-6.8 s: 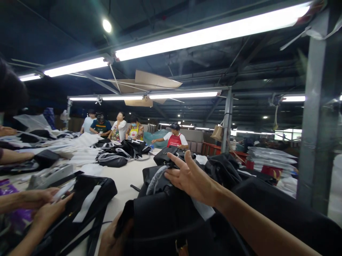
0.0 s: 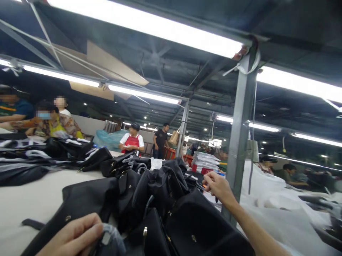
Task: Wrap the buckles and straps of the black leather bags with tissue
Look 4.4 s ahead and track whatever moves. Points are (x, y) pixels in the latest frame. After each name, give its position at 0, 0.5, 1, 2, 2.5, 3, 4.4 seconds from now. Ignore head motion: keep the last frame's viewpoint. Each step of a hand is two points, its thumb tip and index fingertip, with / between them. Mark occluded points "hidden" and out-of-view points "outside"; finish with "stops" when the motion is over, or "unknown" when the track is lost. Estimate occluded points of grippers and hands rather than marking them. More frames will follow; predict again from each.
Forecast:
right hand: (203, 175)/(202, 181) (143, 202)/(149, 215) unknown

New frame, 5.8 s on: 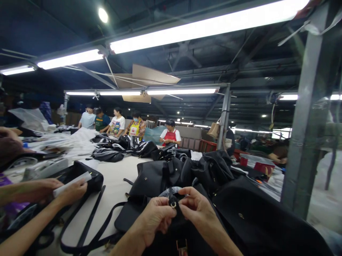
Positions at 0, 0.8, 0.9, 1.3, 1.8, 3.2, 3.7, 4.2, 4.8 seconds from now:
black leather bag with gold buckle: (174, 236) (172, 234) (172, 234) (173, 237) (172, 239) (175, 230) (176, 233) (184, 245) (182, 240)
left hand: (173, 214)/(174, 212) (181, 212)/(181, 216) (181, 213)/(181, 216) (182, 212)/(181, 215) (179, 216)/(177, 215) (185, 194)/(179, 194) (191, 204)/(189, 210) (188, 211)/(184, 216) (184, 210)/(183, 218)
right hand: (176, 207)/(177, 196) (176, 211)/(181, 208) (176, 212)/(180, 209) (177, 215)/(177, 211) (178, 221)/(183, 216) unknown

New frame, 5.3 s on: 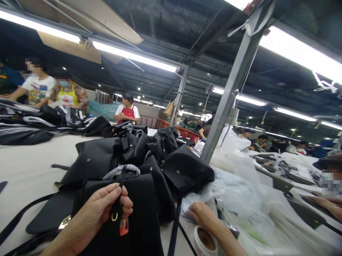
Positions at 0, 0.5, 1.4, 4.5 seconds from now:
black leather bag with gold buckle: (121, 220) (120, 221) (106, 233) (100, 220)
white tissue sheet: (190, 207) (188, 208) (139, 241) (80, 226)
left hand: (127, 188)/(126, 195) (127, 187)/(127, 195) (118, 196)/(116, 197) (102, 215)/(102, 212)
right hand: (190, 212)/(193, 216) (191, 211)/(192, 215) (147, 199)/(154, 215) (113, 188)/(118, 184)

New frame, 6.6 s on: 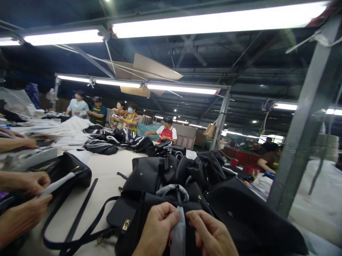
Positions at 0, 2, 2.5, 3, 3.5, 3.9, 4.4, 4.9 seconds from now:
black leather bag with gold buckle: (170, 236) (170, 233) (171, 237) (171, 239) (174, 248) (169, 239) (173, 243) (169, 237)
white tissue sheet: (178, 231) (173, 221) (172, 231) (176, 234) (173, 244) (167, 238) (171, 238) (173, 222)
left hand: (185, 207)/(177, 222) (182, 217)/(180, 215) (181, 217)/(173, 220) (180, 219)/(177, 232) (186, 223)/(178, 219) (174, 221)/(175, 216) (176, 218)/(175, 215) (178, 218)/(180, 228)
right hand: (191, 215)/(183, 224) (180, 209)/(179, 201) (175, 213)/(179, 220) (175, 216)/(172, 220) (177, 216)/(175, 218) outside outside unknown

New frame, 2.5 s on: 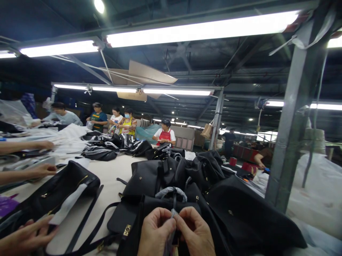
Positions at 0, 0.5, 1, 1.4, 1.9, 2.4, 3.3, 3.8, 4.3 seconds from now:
black leather bag with gold buckle: (170, 237) (170, 239) (173, 247) (170, 240) (173, 244) (168, 238) (164, 238) (167, 239) (166, 241)
white tissue sheet: (171, 231) (175, 233) (172, 244) (168, 239) (171, 238) (173, 223) (169, 232) (173, 239) (172, 239)
small piece of clear tape: hidden hidden hidden hidden outside outside (171, 218) (174, 220) (173, 221)
left hand: (179, 217)/(172, 220) (179, 219)/(177, 232) (184, 222)/(177, 220) (173, 222)/(174, 217) (175, 219)/(175, 216) (177, 218)/(179, 229) (174, 223)/(169, 224) (175, 218)/(175, 230) (172, 218)/(170, 228)
right hand: (173, 213)/(178, 220) (173, 216)/(172, 221) (175, 216)/(173, 218) outside outside unknown

